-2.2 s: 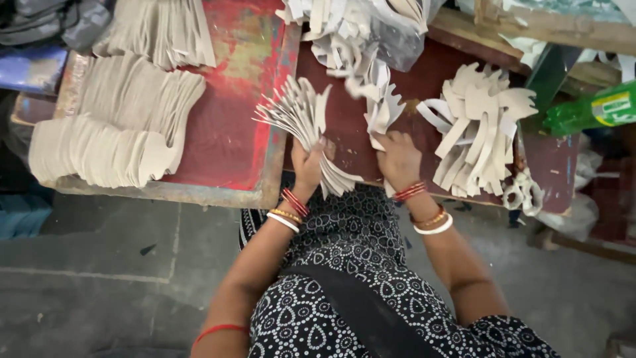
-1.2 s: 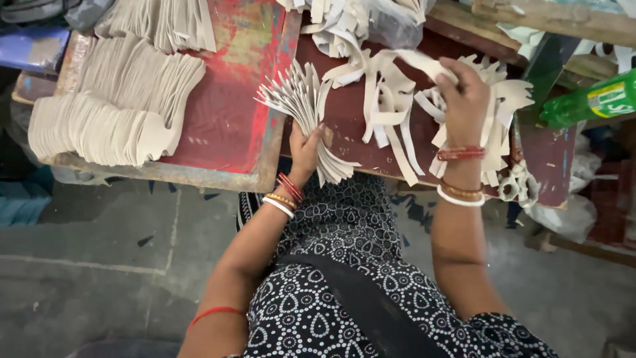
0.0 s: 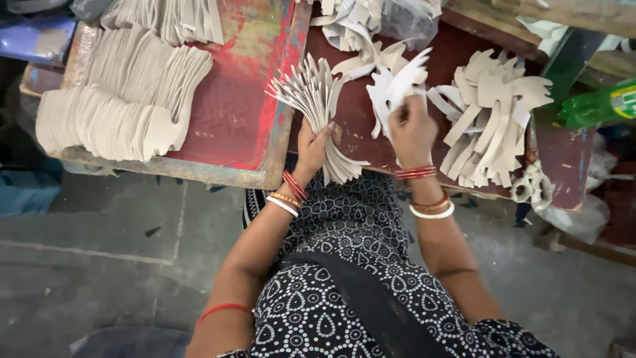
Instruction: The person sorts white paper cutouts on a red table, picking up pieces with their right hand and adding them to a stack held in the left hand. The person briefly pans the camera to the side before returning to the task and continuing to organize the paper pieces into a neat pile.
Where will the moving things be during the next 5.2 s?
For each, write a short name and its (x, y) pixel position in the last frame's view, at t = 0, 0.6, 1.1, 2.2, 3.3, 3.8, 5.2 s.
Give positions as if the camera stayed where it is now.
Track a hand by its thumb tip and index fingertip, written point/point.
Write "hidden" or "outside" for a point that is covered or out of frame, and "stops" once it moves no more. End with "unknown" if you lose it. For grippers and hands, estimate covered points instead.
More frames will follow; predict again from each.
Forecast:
white notched paper cutout: (407, 82) (330, 122) hidden hidden hidden hidden hidden
white notched paper cutout: (381, 97) (381, 97) (391, 97) (496, 96) hidden hidden hidden
right hand: (393, 111)/(401, 108) (337, 146)/(335, 127) (387, 131)/(394, 119) (403, 112)/(405, 98) (347, 156)/(339, 143) (392, 72)/(400, 64) (401, 103)/(404, 91)

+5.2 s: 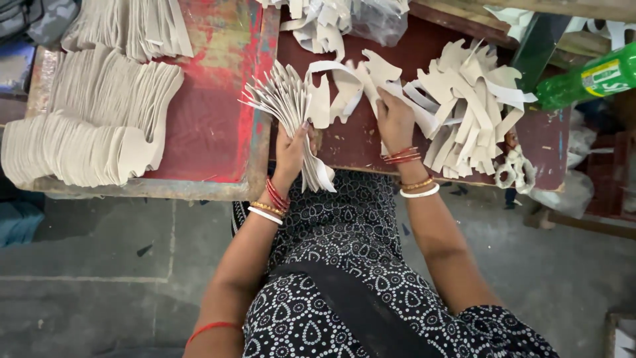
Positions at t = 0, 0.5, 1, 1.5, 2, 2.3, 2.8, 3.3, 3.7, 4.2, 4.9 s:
curled white paper cutout: (343, 85) (361, 93) (345, 131) (369, 127) (308, 157) (310, 153) hidden hidden hidden hidden hidden
beige notched paper cutout: hidden hidden (347, 101) (347, 101) (347, 101) (347, 101) (350, 100) (509, 81) (476, 69) stops
white notched paper cutout: hidden hidden (372, 85) (372, 85) (372, 85) (372, 85) (372, 85) (372, 85) (369, 88) (313, 111) hidden
right hand: (378, 101)/(379, 90) (375, 92)/(382, 81) (371, 136)/(375, 118) (362, 140)/(373, 131) (311, 146)/(313, 136) (315, 168)/(308, 149) (369, 110)/(377, 104) (493, 88)/(509, 74) (386, 103)/(395, 98) (316, 141)/(314, 130) (387, 99)/(392, 88)

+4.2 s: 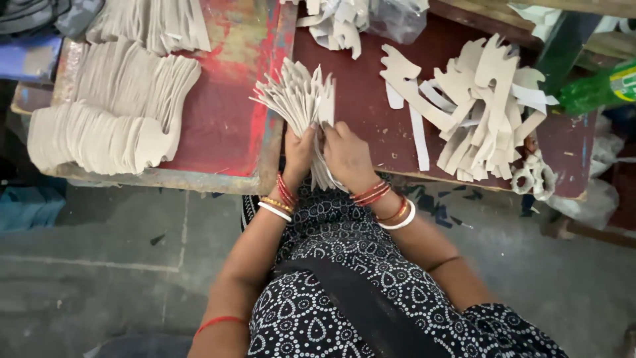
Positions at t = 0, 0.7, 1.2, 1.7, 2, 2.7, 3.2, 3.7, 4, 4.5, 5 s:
fanned stack of white paper cutouts: (305, 116) (310, 118) (310, 116) (309, 119) (311, 119) (306, 116) (304, 114) (349, 138) (364, 131) (368, 131) (358, 125)
beige notched paper cutout: (400, 72) (403, 70) (403, 65) (500, 64) (500, 64) hidden hidden hidden hidden hidden hidden
white notched paper cutout: hidden hidden (376, 92) (380, 93) (415, 77) (478, 73) (478, 73) (478, 73) (478, 73) hidden hidden
white paper cutout with long tail: hidden hidden hidden hidden (384, 108) (359, 108) (325, 102) hidden hidden hidden hidden
left hand: (314, 123)/(311, 114) (324, 126)/(317, 114) (325, 124)/(319, 116) (327, 127)/(320, 115) (327, 126)/(318, 111) (320, 121)/(315, 111) (322, 124)/(310, 108) (352, 163)/(357, 151) (354, 164)/(355, 128) (340, 163)/(341, 105) (331, 149)/(323, 103)
right hand: (328, 138)/(326, 127) (403, 97)/(408, 87) (385, 105)/(386, 101) (378, 126)/(383, 111) (430, 105)/(432, 90) (379, 118)/(388, 115) (329, 134)/(327, 128) (369, 148)/(339, 135) (373, 149)/(354, 105) (349, 137)/(346, 118) (348, 150)/(349, 115)

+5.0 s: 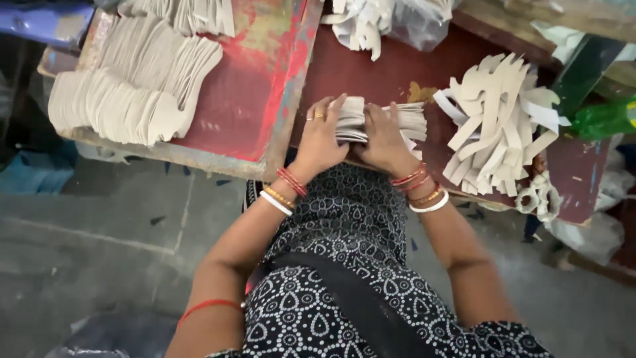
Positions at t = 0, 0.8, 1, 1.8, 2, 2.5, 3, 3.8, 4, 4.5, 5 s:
fanned stack of white paper cutouts: (373, 121) (364, 125) (364, 124) (358, 117) stops
left hand: (343, 143)/(341, 96) (337, 132)/(342, 109) (337, 134)/(340, 110) (325, 129)/(333, 110) stops
right hand: (360, 146)/(364, 111) (378, 143)/(383, 110) (378, 137)/(386, 107) (377, 143)/(383, 130) (373, 152)/(377, 145) (384, 128)/(383, 123) (380, 136)/(377, 126) (383, 138)/(378, 128) (385, 141)/(377, 133) (386, 137)/(384, 131) (382, 146)/(386, 139)

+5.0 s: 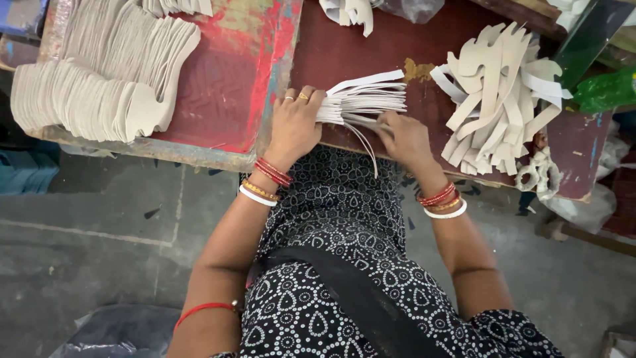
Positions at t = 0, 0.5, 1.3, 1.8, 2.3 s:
fanned stack of white paper cutouts: (349, 103) (349, 103) (350, 118) (345, 115) (352, 108)
left hand: (314, 119)/(321, 94) (313, 118)/(321, 94) (316, 122)/(323, 95) (317, 129)/(316, 99) (325, 131)/(322, 91)
right hand: (375, 131)/(380, 123) (366, 134)/(374, 110) (359, 126)/(365, 97) (383, 123)/(380, 92) (389, 115)/(390, 86)

